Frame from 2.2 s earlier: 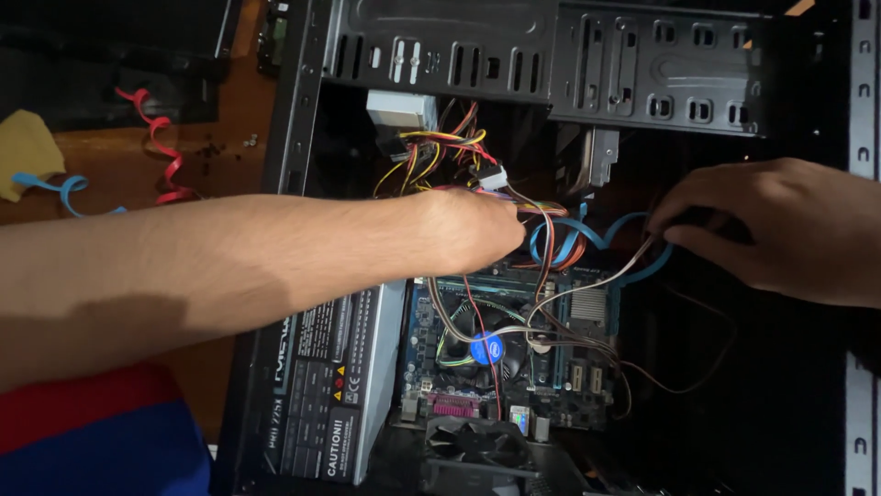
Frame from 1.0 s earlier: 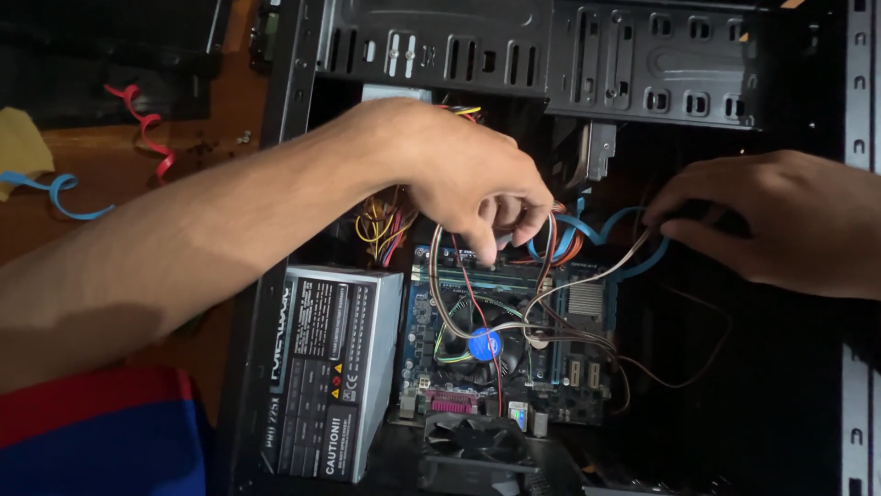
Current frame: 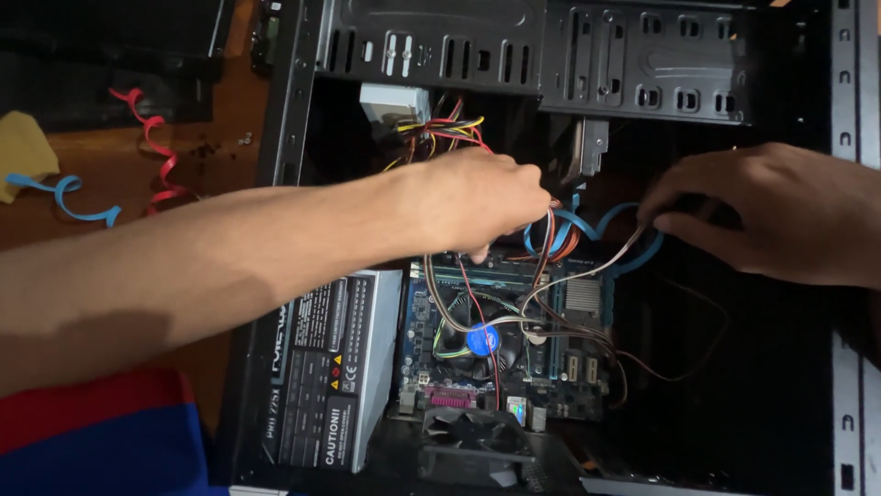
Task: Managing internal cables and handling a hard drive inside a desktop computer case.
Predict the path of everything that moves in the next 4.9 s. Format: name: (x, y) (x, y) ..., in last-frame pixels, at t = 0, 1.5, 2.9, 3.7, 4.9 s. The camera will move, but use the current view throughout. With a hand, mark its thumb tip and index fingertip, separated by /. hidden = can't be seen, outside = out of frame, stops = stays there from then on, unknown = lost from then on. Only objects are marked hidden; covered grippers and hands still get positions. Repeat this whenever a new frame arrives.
bundle of multicolored power cables: (438, 141) (405, 163) (393, 174) (404, 185) (405, 186)
left hand: (465, 252)/(490, 230) (436, 289)/(465, 217) (418, 302)/(443, 238) (424, 301)/(433, 260) (415, 328)/(434, 242)
right hand: (668, 230)/(642, 214) (597, 189)/(501, 169) (457, 183)/(484, 187) (464, 140)/(466, 159) (465, 99)/(458, 115)

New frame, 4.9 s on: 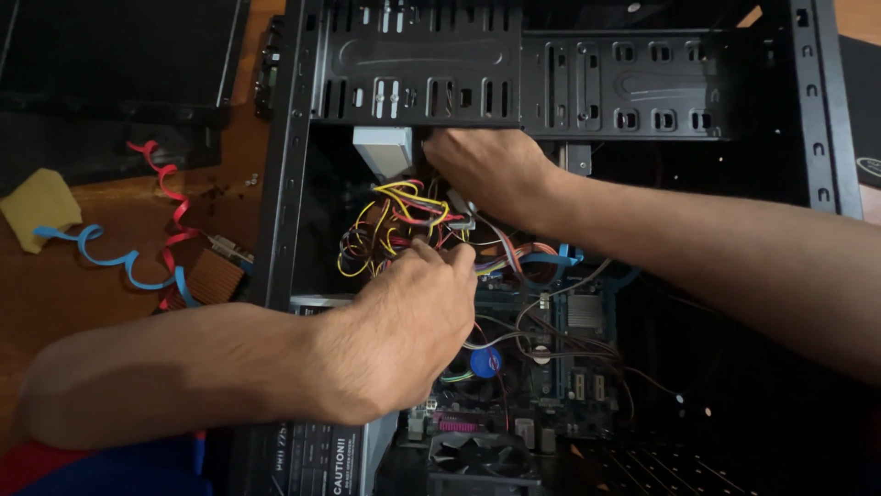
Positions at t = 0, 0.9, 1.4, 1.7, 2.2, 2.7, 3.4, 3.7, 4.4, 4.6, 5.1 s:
bundle of multicolored power cables: (406, 216) (412, 205) (427, 180) (512, 253) (402, 251) (438, 224) (457, 209) (457, 213) (448, 213) (454, 225) (418, 215)
left hand: (423, 354)/(437, 269) (425, 322)/(448, 262) (431, 255)/(449, 239) (479, 235)/(419, 270) (501, 208)/(491, 210) (439, 230)/(448, 211) (436, 189)/(429, 179) (446, 171)/(440, 162) (478, 188)/(469, 178) (492, 216)/(477, 198) (13, 191)/(91, 142)
right hand: (459, 130)/(454, 145) (461, 175)/(465, 183) (578, 210)/(586, 250) (756, 208)/(691, 196) (825, 278)/(787, 260) (820, 278)/(778, 277) (720, 255)/(740, 255) (721, 259)/(792, 277) (715, 259)/(790, 277) (715, 261)/(786, 281) (712, 255)/(755, 270)

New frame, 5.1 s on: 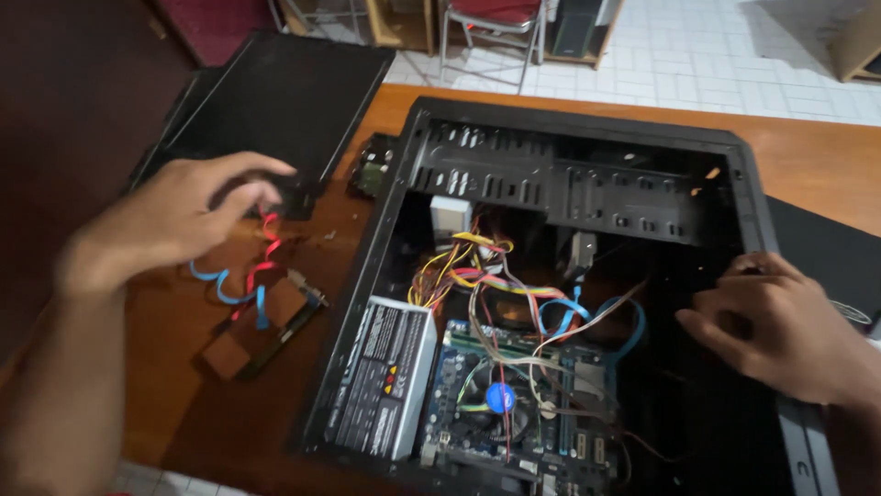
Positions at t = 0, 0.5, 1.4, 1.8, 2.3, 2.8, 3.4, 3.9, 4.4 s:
coiled blue SATA cable: (223, 281) (223, 281) (189, 304) (117, 221) (728, 253) (661, 196) (725, 217) (739, 287) (612, 328)
left hand: (257, 186)/(292, 173) (267, 300)/(244, 259) (201, 291)/(220, 288) (157, 244)/(168, 253) (738, 319)/(743, 211) (736, 268)/(726, 262) (666, 230)/(679, 216) (742, 299)/(753, 292) (616, 370)/(608, 374)
right hand: (683, 324)/(717, 342) (683, 313)/(740, 335) (695, 319)/(739, 343) (682, 326)/(683, 323) (703, 342)/(686, 276) (693, 321)/(670, 293) (803, 301)/(839, 271) outside (703, 318)/(686, 301)

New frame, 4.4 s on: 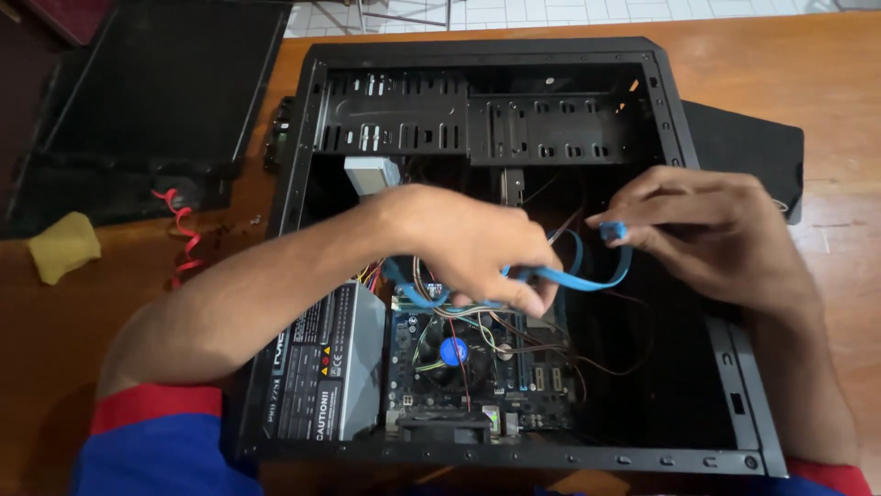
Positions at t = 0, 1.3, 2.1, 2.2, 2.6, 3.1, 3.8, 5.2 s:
coiled blue SATA cable: (530, 273) (529, 297) (499, 316) (501, 317) (517, 315) (520, 327) (545, 345) (577, 346)
bundle of multicolored power cables: (374, 273) (374, 273) (374, 273) (374, 273) (374, 273) (395, 243) (416, 213) (443, 202)
thin white and brown wires: (517, 270) (517, 270) (517, 270) (517, 270) (517, 270) (517, 270) (520, 327) (556, 341)
left hand: (537, 315)/(534, 319) (509, 350)/(481, 330) (462, 202)/(480, 165) (464, 186)/(491, 159) (488, 189)/(514, 203) (515, 251)/(525, 244) (461, 314)/(461, 263) (512, 280)/(478, 277)
right hand: (616, 245)/(599, 231) (527, 240)/(542, 250) (538, 234)/(558, 247) (534, 234)/(547, 254) (542, 223)/(537, 237) (566, 238)/(558, 236) (583, 308)/(568, 309) (609, 318)/(596, 323)

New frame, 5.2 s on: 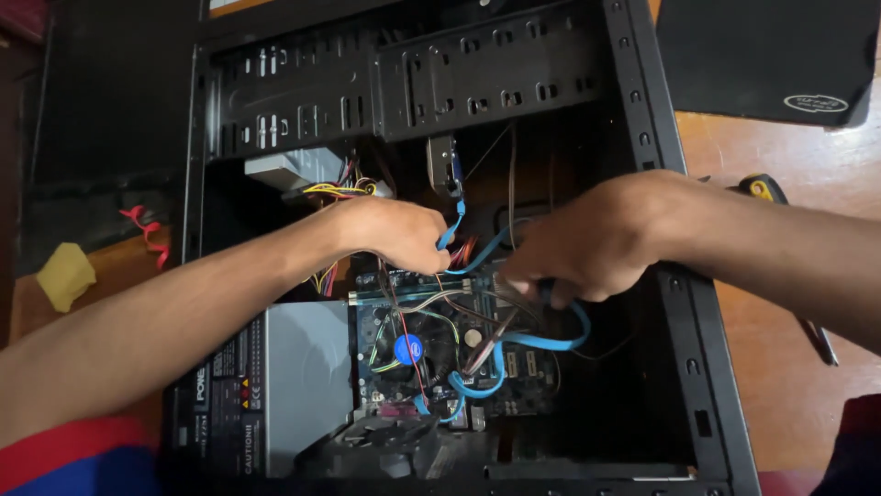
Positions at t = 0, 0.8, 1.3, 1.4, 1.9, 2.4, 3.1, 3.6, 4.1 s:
coiled blue SATA cable: (516, 339) (465, 304) (455, 313) (458, 312) (451, 307) (425, 309) (456, 345) (462, 199) outside
bundle of multicolored power cables: (344, 193) (329, 205) (324, 215) (325, 212) (322, 211) (318, 213) (293, 209) (273, 241) (273, 241)
thin white and brown wires: (498, 331) (441, 307) stops
looped blue SATA cable: (449, 237) (472, 218) (475, 219) (476, 216) (474, 225) (472, 229) (474, 254) (466, 245) (458, 236)
left hand: (449, 265)/(425, 259) (440, 276)/(435, 263) (424, 289)/(433, 267) (421, 290)/(432, 265) (408, 296)/(429, 260) (399, 305)/(430, 253) (400, 277)/(409, 278) (274, 188)/(509, 293) (262, 72)/outside
right hand: (553, 302)/(545, 305) (462, 221)/(469, 222) (446, 223)/(463, 222) (455, 209)/(474, 213) (454, 213)/(463, 206) (460, 228)/(439, 213) (480, 261)/(468, 237) unknown

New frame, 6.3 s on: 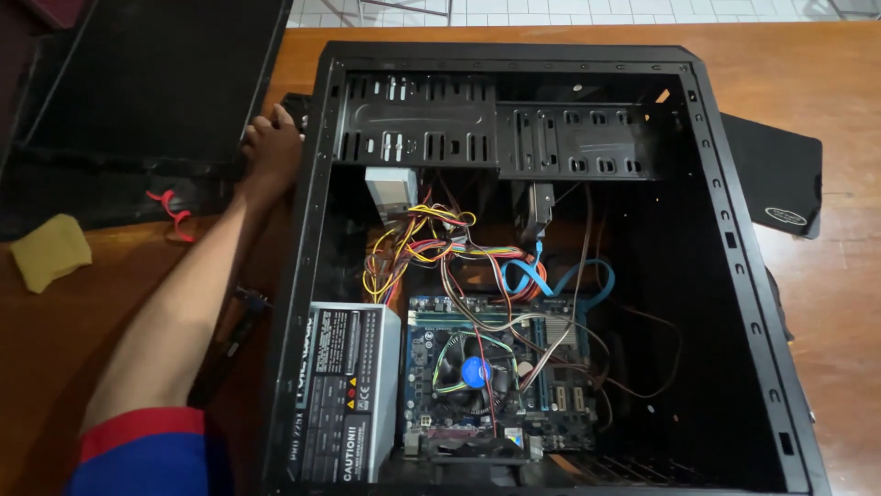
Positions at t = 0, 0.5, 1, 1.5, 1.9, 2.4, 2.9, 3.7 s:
hard drive: (293, 114) (237, 107) (280, 97) (381, 73) (572, 108) (528, 103) (568, 132) (669, 234)
thin white and brown wires: (569, 324) (571, 308) (579, 302) (579, 282) (585, 281) (581, 276) (570, 296) (570, 296)
left hand: (298, 136)/(273, 105) (269, 144)/(181, 85) unknown
right hand: (793, 290)/(752, 259) (601, 257)/(578, 241) (593, 260)/(568, 223) (647, 260)/(581, 251) (644, 263)/(551, 254) (614, 236)/(590, 234) (549, 255)/(580, 92) (710, 293)/(692, 217)

